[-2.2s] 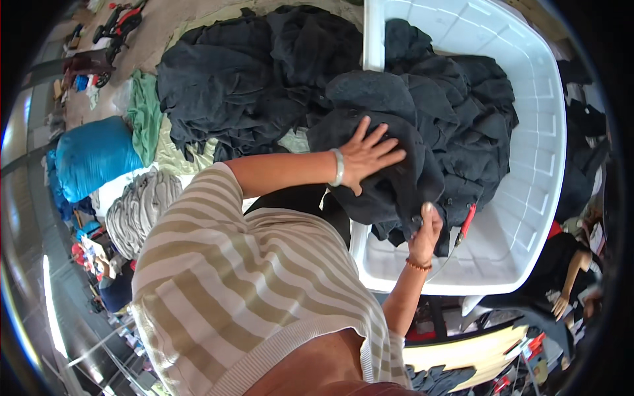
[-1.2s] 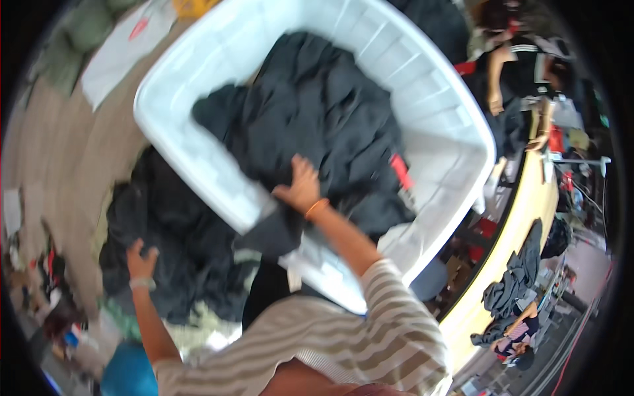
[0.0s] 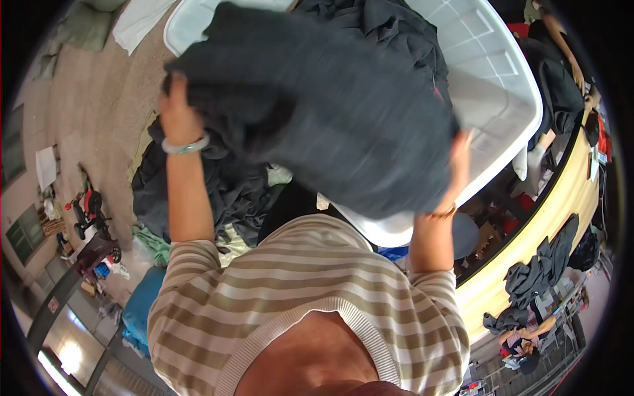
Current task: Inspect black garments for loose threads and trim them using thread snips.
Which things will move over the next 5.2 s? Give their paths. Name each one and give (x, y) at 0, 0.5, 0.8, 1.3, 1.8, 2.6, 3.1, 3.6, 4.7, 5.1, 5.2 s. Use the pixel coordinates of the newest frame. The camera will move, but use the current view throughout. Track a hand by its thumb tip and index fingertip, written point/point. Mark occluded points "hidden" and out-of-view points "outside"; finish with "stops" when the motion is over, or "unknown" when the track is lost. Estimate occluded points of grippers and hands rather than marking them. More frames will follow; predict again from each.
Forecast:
black buttoned jacket: (317, 114) (262, 89) (272, 78) (255, 74) (277, 47) (227, 278) (277, 146) (304, 136) (306, 143) (304, 145) (302, 151)
left hand: (180, 83)/(184, 75) (108, 118)/(122, 107) (230, 106)/(209, 84) (221, 97)/(195, 80) (201, 65)/(196, 54) (138, 193)/(148, 188) (228, 147)/(217, 134) (262, 89)/(259, 80) (265, 203)/(257, 184) (300, 206)/(297, 191) (293, 212)/(291, 197)
right hand: (448, 134)/(420, 112) (407, 23)/(412, 9) (306, 104)/(306, 83) (282, 69)/(276, 56) (362, 7)/outside (326, 375)/(340, 348) (284, 181)/(284, 177) (283, 81)/(275, 68) (393, 131)/(384, 115) (362, 192)/(362, 174) (367, 191)/(365, 178)

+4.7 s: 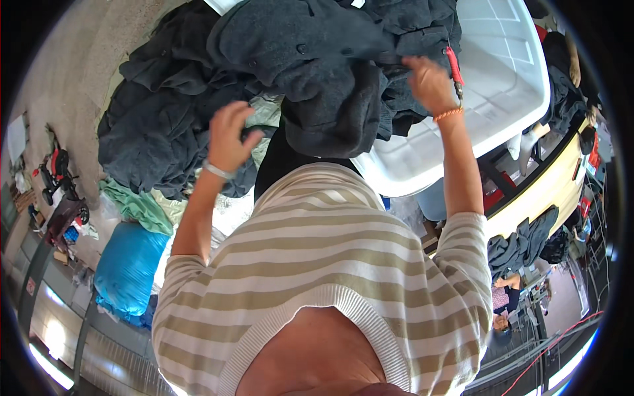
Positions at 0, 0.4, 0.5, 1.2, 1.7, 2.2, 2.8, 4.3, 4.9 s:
black buttoned jacket: (312, 74) (314, 74) (312, 78) (333, 94) (339, 93) (315, 101) (300, 93) (319, 61) (321, 53)
left hand: (258, 134)/(253, 111) (297, 142)/(297, 124) (291, 146)/(291, 129) (291, 156)/(285, 139) (304, 185)/(308, 165) (272, 142)/(267, 130) (257, 129)/(254, 121) (261, 66)/(260, 65) (265, 89)/(266, 71)
right hand: (411, 79)/(405, 61) (369, 135)/(372, 116) (375, 135)/(375, 120) (420, 131)/(422, 118) (345, 173)/(340, 142) (419, 116)/(424, 107) (361, 84)/(354, 69) (274, 79)/(274, 72) (280, 81)/(282, 74)

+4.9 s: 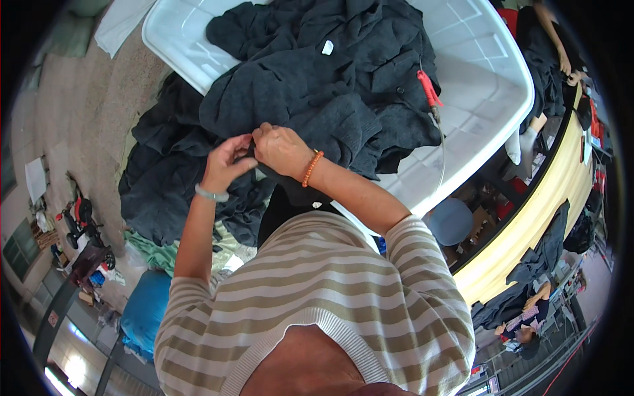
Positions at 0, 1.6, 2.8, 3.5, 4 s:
black buttoned jacket: (292, 114) (289, 115) (293, 120) (282, 132) (284, 126)
left hand: (250, 156)/(249, 139) (293, 110)/(294, 102) (293, 141)/(298, 126) (266, 176)/(257, 170) (323, 124)/(324, 118)
right hand: (261, 148)/(261, 141) (307, 136)/(304, 133) (304, 142)/(304, 132) (295, 182)/(302, 173) (341, 152)/(341, 150)

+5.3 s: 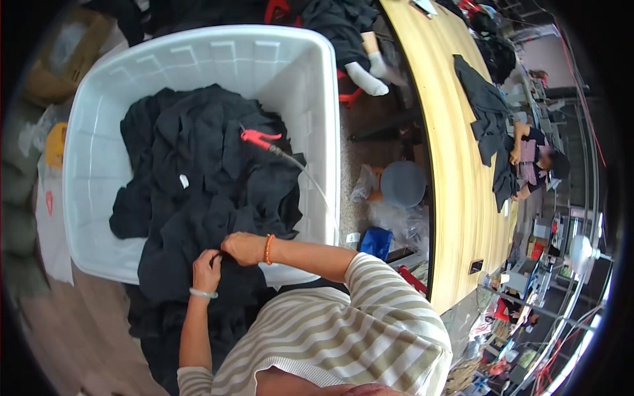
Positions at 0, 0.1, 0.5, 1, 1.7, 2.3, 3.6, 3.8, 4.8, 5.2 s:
black buttoned jacket: (198, 247) (201, 244) (204, 253) (198, 260) (202, 263) (197, 265) (178, 296) (177, 309) (149, 347) (154, 352)
black long-sleeved garment: hidden hidden hidden hidden hidden hidden hidden hidden (220, 246) (201, 257)
left hand: (217, 257)/(217, 253) (217, 256)/(217, 252) (217, 260)/(217, 257) (230, 248)/(220, 250) (233, 222)/(233, 220) (232, 220)/(233, 216) (256, 229)/(256, 226) (252, 238)/(250, 232) outside (203, 303)/(170, 282)
right hand: (235, 254)/(231, 252) (235, 252)/(229, 250) (231, 260)/(229, 259) (266, 252)/(266, 245) (269, 228)/(268, 225) (248, 230)/(241, 224) (267, 225)/(258, 224) (258, 232)/(261, 230) (268, 241)/(253, 218) (220, 293)/(216, 284)

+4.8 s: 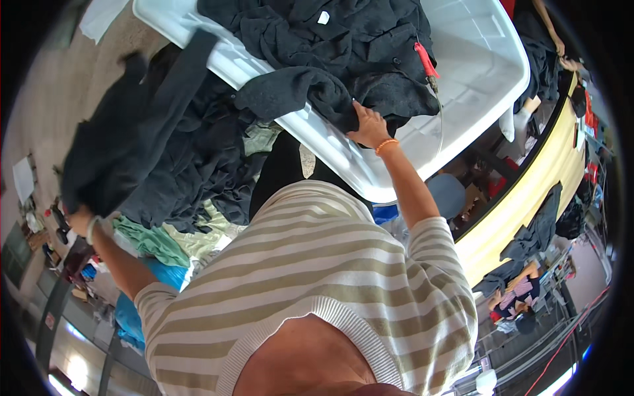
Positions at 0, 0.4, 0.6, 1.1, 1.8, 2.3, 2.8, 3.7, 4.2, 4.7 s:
black buttoned jacket: (129, 134) (170, 141) (170, 141) hidden hidden hidden hidden hidden hidden hidden
black long-sleeved garment: (302, 94) (308, 88) (280, 104) (168, 80) (314, 92) (324, 82) (372, 46) outside (514, 114) (552, 143)
left hand: (79, 206)/(71, 217) (260, 128)/(252, 79) (257, 112)/(263, 64) (106, 137)/(111, 114) (278, 112)/(295, 96) (324, 114)/(334, 102) (286, 31)/(278, 14) unknown
right hand: (348, 131)/(354, 103) (298, 135)/(302, 123) (250, 193)/(242, 151) (289, 116)/(295, 64) (385, 139)/(399, 117) (355, 147)/(360, 128) unknown

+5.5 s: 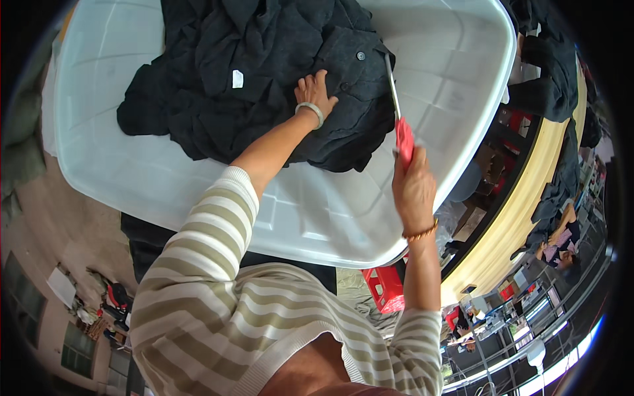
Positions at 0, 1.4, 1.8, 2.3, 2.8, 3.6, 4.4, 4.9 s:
black buttoned garment: (347, 84) (338, 95) (335, 93) (330, 89) (383, 219) (545, 199) stops
black garment: hidden hidden hidden hidden hidden (338, 86) (338, 86) (307, 72)
red air blow gun with hose: (404, 141) (360, 162) (360, 178) (386, 209) (501, 232) (514, 234) (472, 225) (437, 193)
left hand: (331, 98)/(322, 73) (311, 97)/(305, 86) (313, 79)/(320, 73) (321, 139)/(346, 120) (242, 335)/(282, 294) (448, 269)/(450, 257) (364, 143)/(368, 121) (254, 47)/(248, 46)
right hand: (397, 152)/(410, 153) (356, 176)/(366, 168) (356, 189)/(366, 182) (383, 216)/(394, 215) (469, 247)/(494, 218) (512, 234)/(511, 233) (463, 228)/(463, 232) (432, 197)/(440, 198)

